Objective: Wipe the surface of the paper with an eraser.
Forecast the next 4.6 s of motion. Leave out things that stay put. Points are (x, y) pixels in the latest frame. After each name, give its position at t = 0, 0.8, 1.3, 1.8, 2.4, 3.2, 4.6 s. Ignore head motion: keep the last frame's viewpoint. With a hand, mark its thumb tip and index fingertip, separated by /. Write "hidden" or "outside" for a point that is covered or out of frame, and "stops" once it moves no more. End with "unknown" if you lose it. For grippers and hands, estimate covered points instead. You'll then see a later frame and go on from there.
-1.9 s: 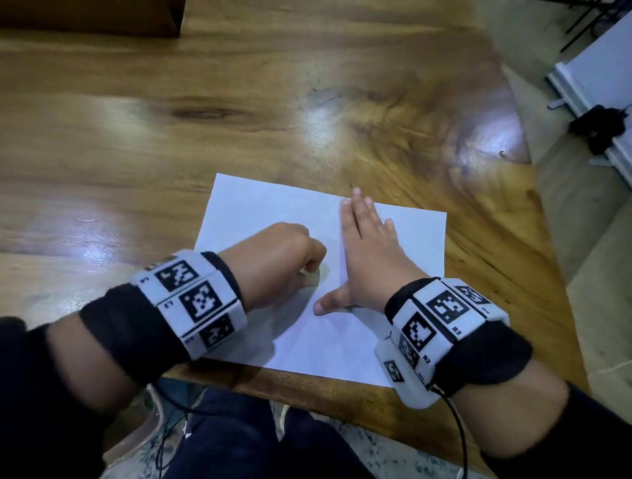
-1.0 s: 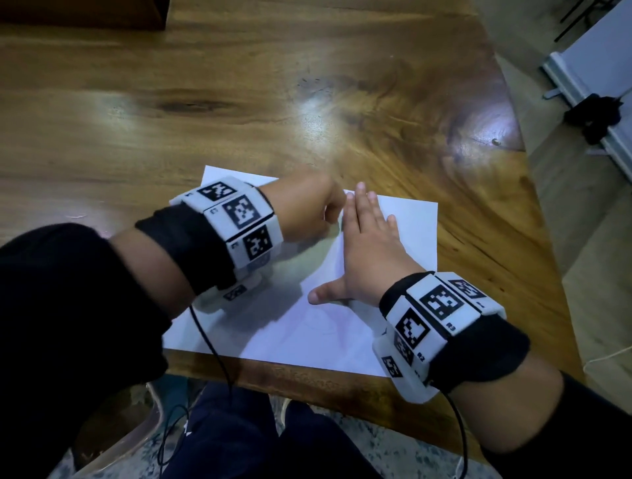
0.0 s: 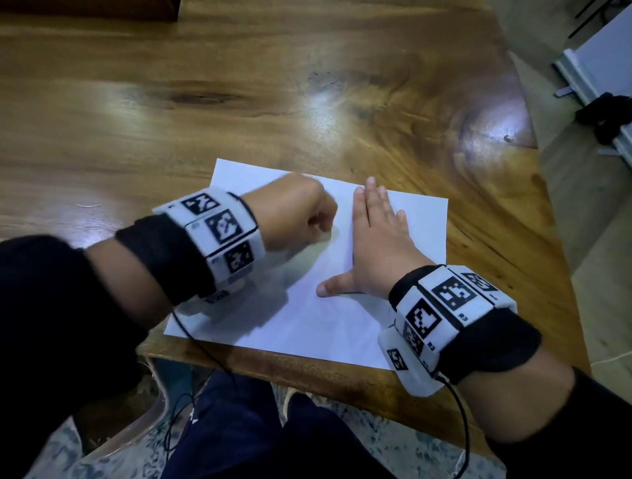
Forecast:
small white eraser: (324, 235) (304, 244) (302, 256) hidden hidden (282, 287) hidden
left hand: (323, 228)/(326, 228) (307, 238)/(308, 234) (309, 248)/(308, 247) (306, 278)/(300, 282) (303, 300)/(296, 304) (288, 288)/(269, 294) (290, 320)/(283, 324)
right hand: (311, 293)/(361, 186) (311, 296)/(361, 187) (312, 293)/(330, 193) (313, 293)/(330, 193) (315, 309)/(331, 195) (322, 328)/(330, 197) (322, 327)/(331, 198)

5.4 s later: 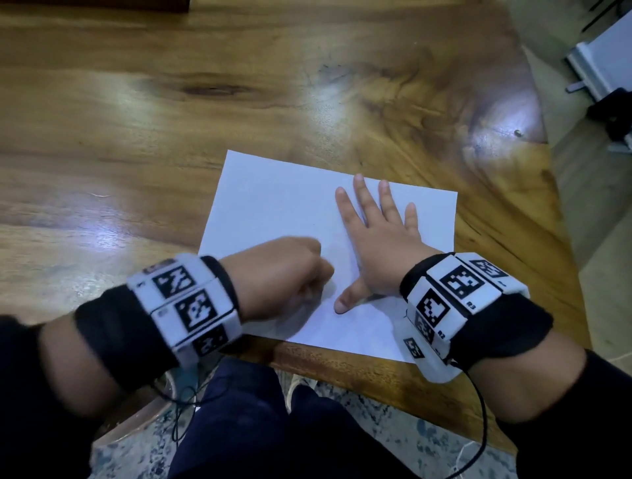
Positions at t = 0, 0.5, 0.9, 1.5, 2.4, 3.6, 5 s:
small white eraser: hidden (302, 261) (279, 245) (333, 197) (326, 261) (355, 241) hidden
white sheet of paper: (322, 252) (321, 253) (315, 252) stops
left hand: (311, 286)/(310, 294) (311, 262)/(313, 253) (269, 241)/(287, 239) (337, 192)/(332, 192) (327, 255)/(319, 259) (358, 229)/(360, 230) (333, 286)/(316, 290)
right hand: (330, 316)/(340, 190) (353, 300)/(386, 184) (346, 299)/(375, 186) (339, 297)/(359, 187) (339, 297)/(360, 188) (339, 297)/(359, 188) (340, 313)/(362, 201)

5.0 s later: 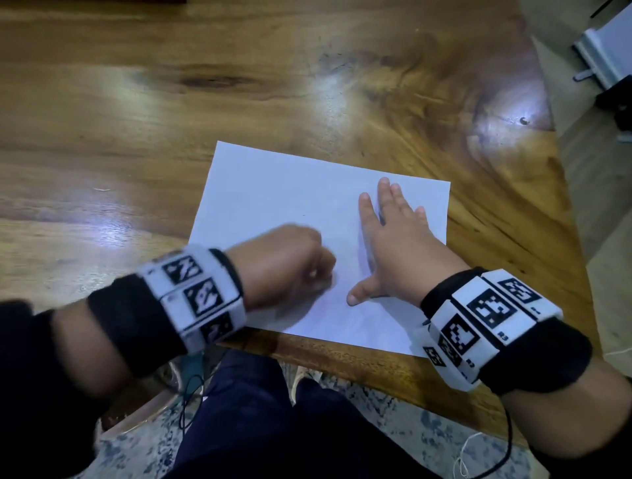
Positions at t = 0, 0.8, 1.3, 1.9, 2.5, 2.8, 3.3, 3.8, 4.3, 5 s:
small white eraser: hidden hidden hidden (327, 291) (346, 252) (349, 255) (354, 259) hidden hidden (320, 232)
left hand: (335, 277)/(318, 281) (329, 289)/(314, 294) (343, 315)/(338, 315) (330, 287)/(338, 275) (346, 246)/(344, 246) (351, 265)/(343, 268) (360, 246)/(351, 252) (326, 285)/(321, 292) (333, 302)/(323, 306) (330, 230)/(327, 222)
right hand: (343, 305)/(365, 192) (344, 305)/(365, 193) (342, 302)/(365, 192) (351, 320)/(365, 194) stops

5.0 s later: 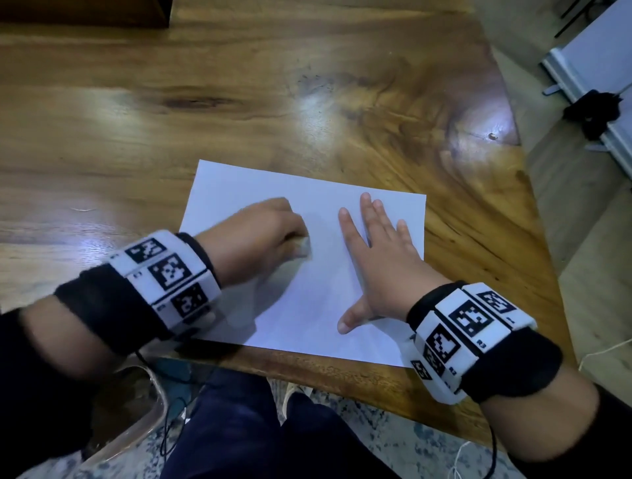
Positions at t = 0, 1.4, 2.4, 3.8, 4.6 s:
small white eraser: (301, 247) (317, 248) (326, 207) (321, 278) (319, 282)
left hand: (311, 245)/(309, 237) (327, 242)/(325, 235) (333, 204)/(327, 199) (328, 274)/(322, 271) (315, 278)/(312, 282)
right hand: (333, 333)/(344, 207) (326, 313)/(350, 199) stops

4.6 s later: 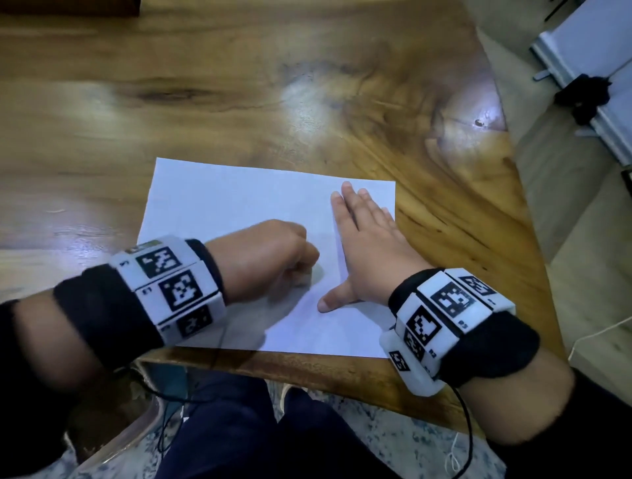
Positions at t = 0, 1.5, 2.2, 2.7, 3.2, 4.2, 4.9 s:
small white eraser: (303, 278) (328, 280) (330, 228) (316, 276) (328, 247) (324, 274) (319, 290)
left hand: (300, 274)/(296, 278) (331, 275)/(326, 274) (335, 223)/(333, 219) (317, 268)/(314, 271) (336, 248)/(335, 239) (328, 268)/(323, 269) (323, 286)/(315, 287)
right hand: (313, 311)/(335, 190) (319, 307)/(354, 188) (318, 307)/(353, 190) (318, 309)/(354, 189) (325, 326)/(355, 206) stops

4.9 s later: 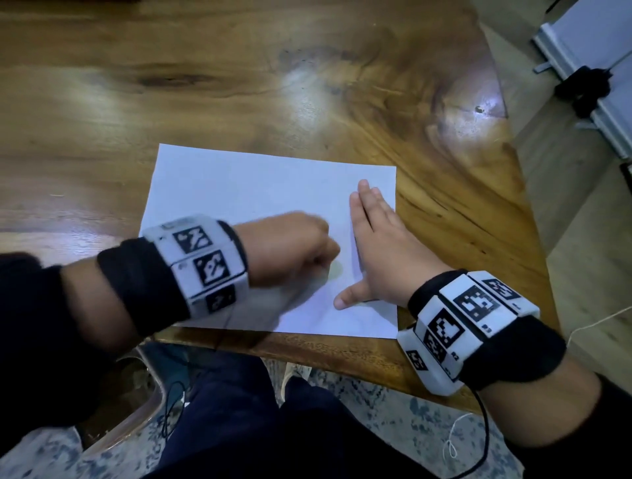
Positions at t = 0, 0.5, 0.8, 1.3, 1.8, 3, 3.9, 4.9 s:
small white eraser: (321, 272) hidden hidden hidden (324, 212) (321, 197) (349, 236) (356, 251)
left hand: (324, 267)/(316, 268) (283, 288)/(283, 301) (307, 271)/(301, 281) (320, 284)/(315, 288) (330, 208)/(328, 205) (329, 196)/(323, 189) (354, 231)/(352, 231) (360, 244)/(355, 245)
right hand: (327, 307)/(354, 191) (328, 307)/(354, 191) (328, 306)/(354, 191) (327, 306)/(354, 190) (344, 304)/(373, 186) (345, 305)/(372, 188) (345, 304)/(372, 188) (362, 308)/(386, 187)

